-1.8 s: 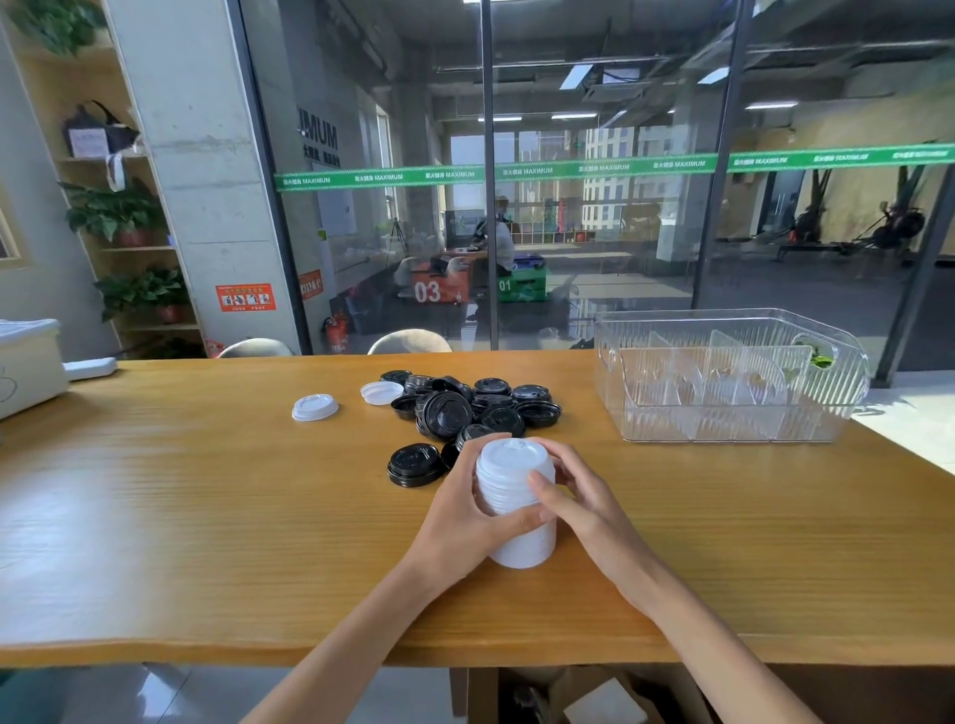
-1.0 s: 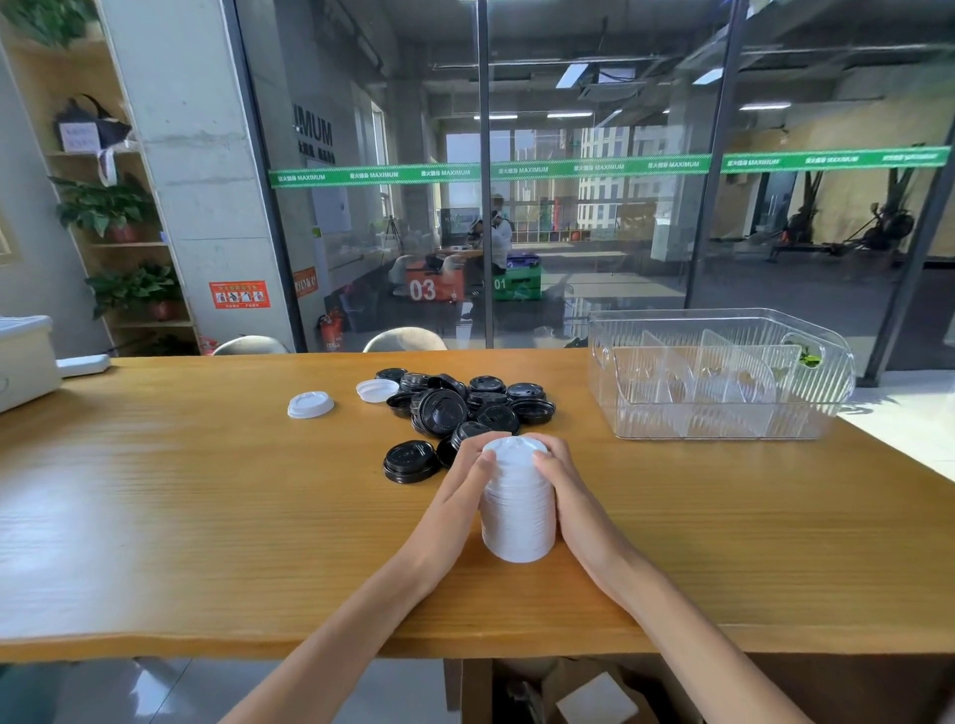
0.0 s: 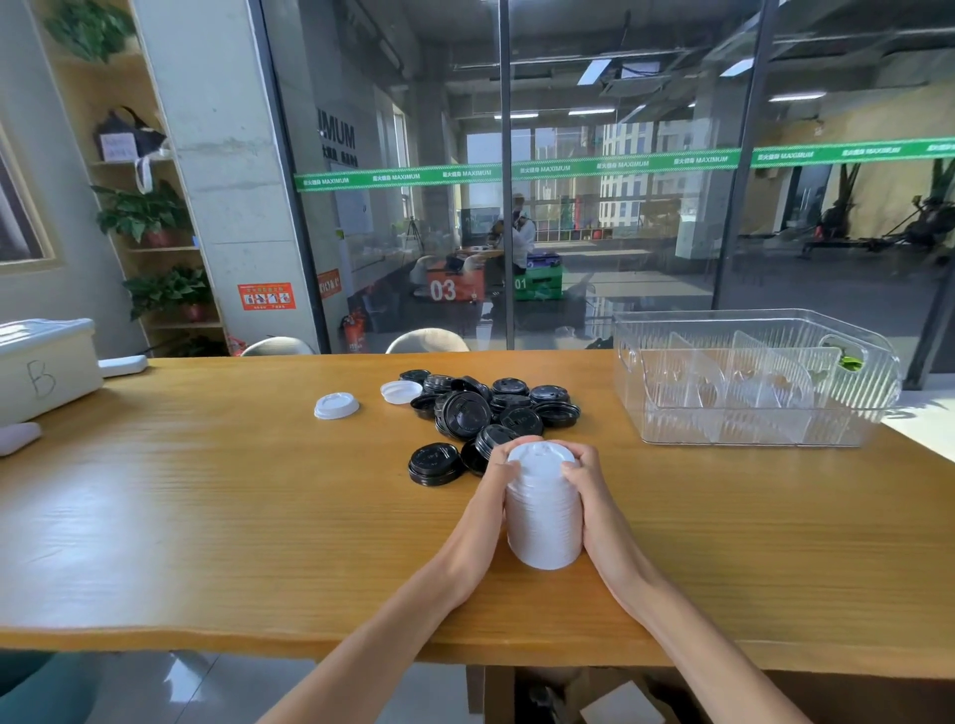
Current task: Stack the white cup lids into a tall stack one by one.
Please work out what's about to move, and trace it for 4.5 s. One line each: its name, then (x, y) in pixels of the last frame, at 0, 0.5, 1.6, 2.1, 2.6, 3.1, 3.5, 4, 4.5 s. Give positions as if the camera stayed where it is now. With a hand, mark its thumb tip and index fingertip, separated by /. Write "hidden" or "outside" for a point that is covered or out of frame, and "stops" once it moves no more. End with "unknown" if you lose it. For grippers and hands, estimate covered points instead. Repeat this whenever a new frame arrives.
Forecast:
stack of white cup lids: (543, 508) (539, 508) (528, 497) (524, 492) (526, 492) (526, 494) (525, 498) (529, 506) (533, 512)
white cup lid: (336, 406) (336, 406) (336, 406) (345, 400) (350, 396) (395, 372) (483, 408) (513, 451) (527, 457)
left hand: (512, 460)/(538, 442) (506, 442)/(531, 429) (356, 421)/(316, 403) (365, 408)/(327, 377) (364, 398)/(332, 383) (415, 368)/(374, 352) (503, 413)/(461, 375) (538, 457)/(495, 407) (549, 472)/(517, 426)
right hand: (560, 466)/(543, 455) (563, 451)/(538, 436) (501, 501)/(517, 436) (503, 505)/(515, 441) (502, 502)/(516, 441) (500, 501)/(518, 442) (502, 499)/(527, 432) (512, 506)/(541, 438) (513, 506)/(540, 443)

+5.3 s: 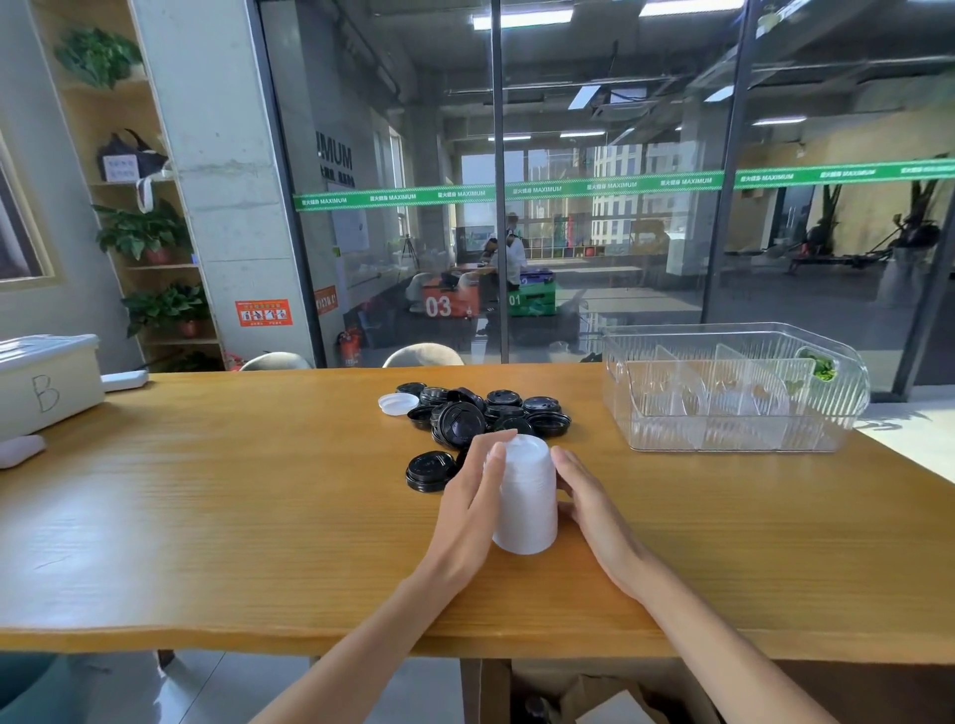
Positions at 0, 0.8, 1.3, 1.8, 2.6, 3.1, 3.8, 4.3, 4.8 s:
white cup lid: (398, 403) (398, 403) (398, 403) (398, 403) (398, 403) (404, 398) (402, 398) (381, 395) (449, 374)
left hand: (499, 445)/(516, 432) (502, 446)/(514, 433) (496, 445)/(517, 439) (484, 440)/(499, 425) (404, 422)/(363, 403) (410, 407)/(372, 383) (399, 413)/(394, 412) (380, 388)/(374, 394) (424, 345)/(439, 360)
right hand: (552, 452)/(524, 448) (527, 449)/(532, 474) (543, 443)/(539, 473) (538, 438)/(524, 452) (488, 498)/(517, 441) stops

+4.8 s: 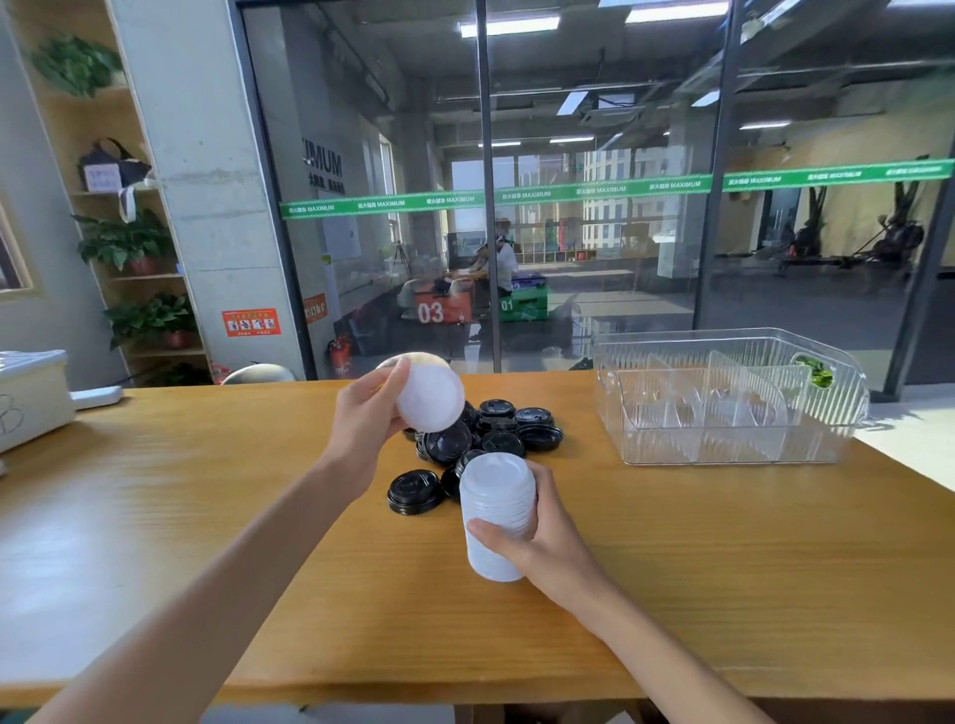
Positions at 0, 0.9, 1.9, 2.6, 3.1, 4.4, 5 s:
white cup lid: (427, 393) (497, 460) (491, 471) (490, 473) (491, 474) hidden hidden
left hand: (402, 360)/(419, 376) (513, 415)/(519, 447) (504, 520)/(493, 458) (485, 489)/(488, 452) (486, 485)/(492, 453) (478, 460)/(513, 467) (458, 455)/(488, 462)
right hand: (470, 527)/(503, 467) (475, 511)/(511, 455) (495, 485)/(514, 462) (497, 486)/(516, 457) (498, 496)/(510, 462) (528, 464)/(503, 482) (502, 455)/(487, 458)

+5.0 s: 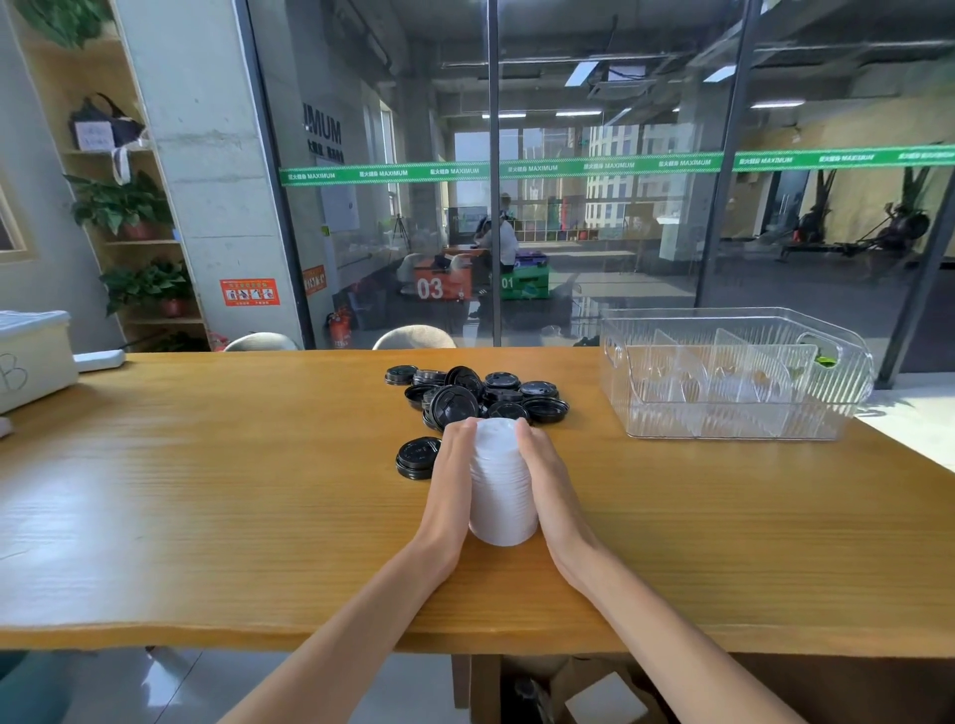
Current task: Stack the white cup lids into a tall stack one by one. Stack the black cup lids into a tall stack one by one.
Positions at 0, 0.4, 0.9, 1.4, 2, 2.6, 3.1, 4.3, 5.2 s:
stack of white cup lids: (501, 484) (509, 479) (635, 472) (746, 480) (781, 489) stops
black cup lid: (418, 458) (418, 458) (418, 458) (418, 458) (418, 458) (418, 458) hidden (421, 467) (502, 498)
left hand: (471, 420)/(498, 429) (485, 415)/(512, 427) (596, 410)/(630, 424) (710, 422)/(724, 418) (757, 434)/(762, 442) (608, 417)/(609, 414) (463, 416)/(468, 414) (447, 476)/(405, 448) (520, 525)/(493, 475)
right hand: (514, 421)/(498, 425) (478, 479)/(507, 426) (607, 469)/(640, 418) (729, 474)/(760, 427) (773, 481)/(782, 433) (790, 416)/(846, 334) (554, 444)/(582, 378) (488, 468)/(511, 415) (521, 487)/(512, 466)

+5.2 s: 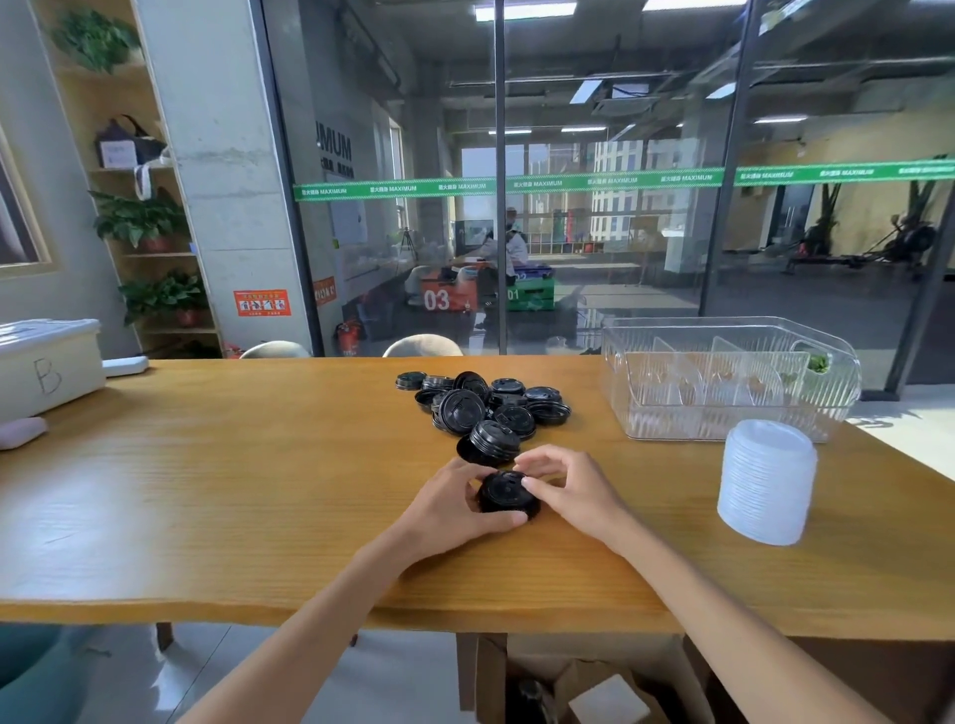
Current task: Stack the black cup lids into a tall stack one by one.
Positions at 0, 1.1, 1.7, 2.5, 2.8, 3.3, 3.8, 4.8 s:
black cup lid: (494, 439) (494, 439) (497, 437) (539, 436) (545, 439) (537, 439) (515, 475) (508, 487)
black cup lid: hidden hidden hidden (504, 444) (528, 453) stops
left hand: (524, 517)/(499, 472) (518, 518)/(485, 486) (520, 518)/(486, 486) (519, 518)/(486, 486) (519, 517)/(486, 486) (518, 514)/(486, 480) (520, 516)/(490, 471) (487, 479)/(495, 459)
right hand: (525, 482)/(517, 463) (518, 445)/(534, 417) (487, 446)/(516, 417) (527, 453)/(545, 420) (534, 455)/(552, 420) (532, 459)/(542, 413) (518, 501)/(521, 438) (511, 510)/(515, 452)

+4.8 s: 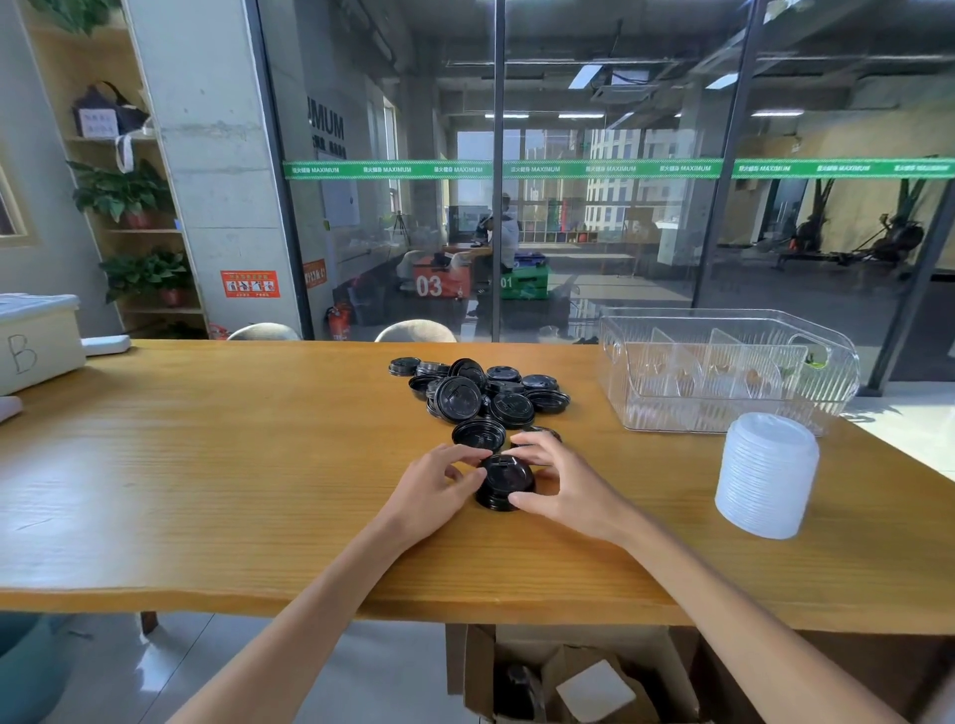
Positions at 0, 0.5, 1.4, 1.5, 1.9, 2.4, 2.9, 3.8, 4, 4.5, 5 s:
black cup lid: (537, 434) (537, 434) (537, 434) (537, 434) (541, 441) (539, 434) (515, 462) (510, 478) (510, 476) (514, 477) (516, 471)
left hand: (483, 468)/(492, 448) (489, 469)/(485, 459) (508, 477)/(492, 446) (515, 497)/(493, 445) (514, 507)/(491, 448) (514, 507)/(487, 448) (505, 468)/(486, 441) (485, 466)/(488, 448) (484, 466)/(489, 451) (484, 469)/(492, 455) (491, 469)/(491, 463)
right hand: (508, 500)/(512, 441) (506, 489)/(508, 451) (551, 449)/(552, 422) (552, 451)/(560, 414) (521, 457)/(555, 410) (532, 453)/(558, 400) (519, 479)/(531, 416) (520, 498)/(523, 438) (518, 497)/(522, 446) (516, 497)/(525, 450) (528, 473)/(524, 474)

